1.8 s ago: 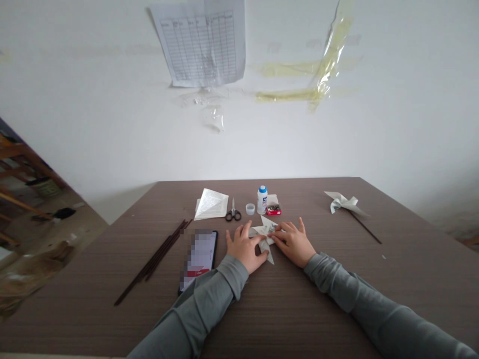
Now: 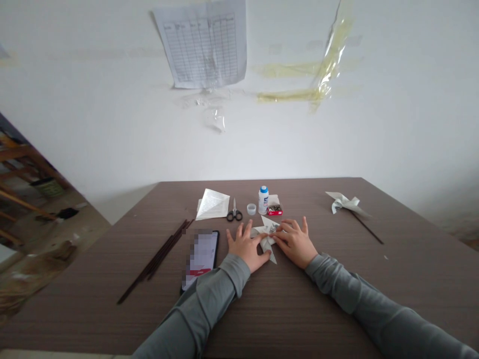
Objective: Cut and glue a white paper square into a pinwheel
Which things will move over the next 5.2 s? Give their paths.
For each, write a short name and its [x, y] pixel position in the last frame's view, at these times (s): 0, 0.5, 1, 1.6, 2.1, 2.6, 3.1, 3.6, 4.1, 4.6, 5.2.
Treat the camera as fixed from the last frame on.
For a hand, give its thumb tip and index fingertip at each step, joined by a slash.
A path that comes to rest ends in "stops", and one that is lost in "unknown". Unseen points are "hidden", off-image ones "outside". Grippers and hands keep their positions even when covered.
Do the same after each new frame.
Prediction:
left hand: [266, 254]/[267, 236] [265, 254]/[265, 235] [266, 255]/[265, 236] [266, 254]/[267, 238] [266, 254]/[267, 238] [265, 253]/[267, 239] [264, 252]/[266, 238] [257, 248]/[259, 228] [256, 249]/[258, 229] [253, 248]/[255, 227] [251, 248]/[255, 232]
right hand: [274, 235]/[267, 239] [274, 236]/[268, 240] [274, 236]/[266, 239] [274, 235]/[266, 238] [272, 235]/[268, 239] [274, 234]/[269, 238] [276, 232]/[270, 237] [282, 228]/[274, 227] [288, 236]/[274, 231] [283, 238]/[274, 231] [282, 223]/[271, 216]

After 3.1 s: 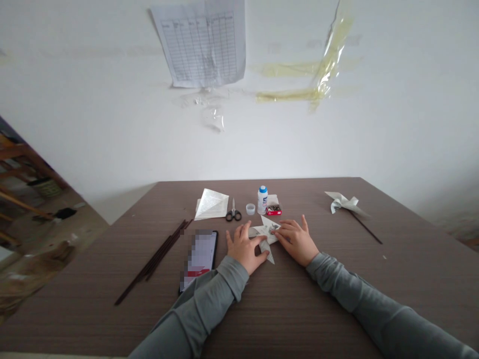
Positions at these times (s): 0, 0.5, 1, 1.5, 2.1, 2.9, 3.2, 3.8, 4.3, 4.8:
white glue bottle with blue top: [263, 200] [263, 200] [263, 200] [263, 200] [263, 200] [263, 200] [261, 199] [277, 198] [294, 211] [283, 215]
left hand: [262, 253]/[265, 239] [255, 249]/[258, 229] [254, 249]/[257, 229] [251, 249]/[253, 228] [250, 248]/[254, 233] [251, 250]/[256, 237] [251, 250]/[255, 237] [251, 249]/[257, 238] [252, 248]/[260, 240] [254, 246]/[261, 233]
right hand: [275, 233]/[269, 237] [281, 228]/[273, 228] [287, 236]/[272, 231] [282, 238]/[273, 232] [281, 223]/[270, 217] [265, 210]/[253, 204] [268, 207]/[253, 201] [284, 201]/[266, 192] [292, 212]/[285, 198] [271, 218]/[276, 221]

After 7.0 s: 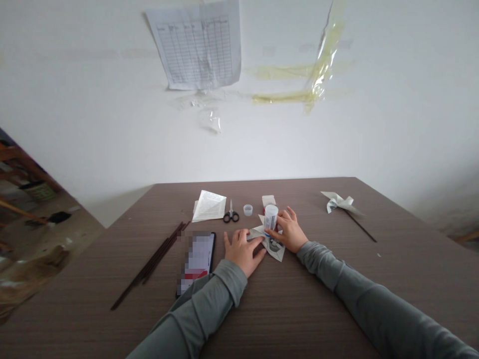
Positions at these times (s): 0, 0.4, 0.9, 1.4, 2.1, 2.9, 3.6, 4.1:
white glue bottle with blue top: [270, 220] [271, 219] [286, 217] [287, 212] [283, 214] [283, 214] [267, 195] [259, 199]
right hand: [263, 227]/[271, 231] [263, 227]/[271, 230] [273, 220]/[273, 211] [294, 214]/[282, 204] [283, 216]/[281, 218] [279, 215]/[283, 212] [264, 196]/[270, 193] [255, 200]/[257, 195]

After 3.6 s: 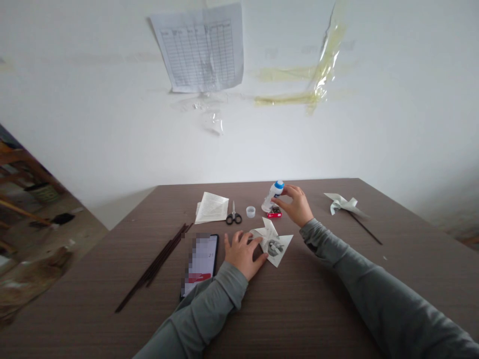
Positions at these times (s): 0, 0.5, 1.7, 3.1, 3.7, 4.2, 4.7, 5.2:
white glue bottle with blue top: [272, 196] [263, 201] stops
right hand: [269, 198]/[275, 194] [260, 202]/[262, 197] [272, 228]/[269, 228] [280, 248]/[275, 251] [276, 242]/[275, 240] stops

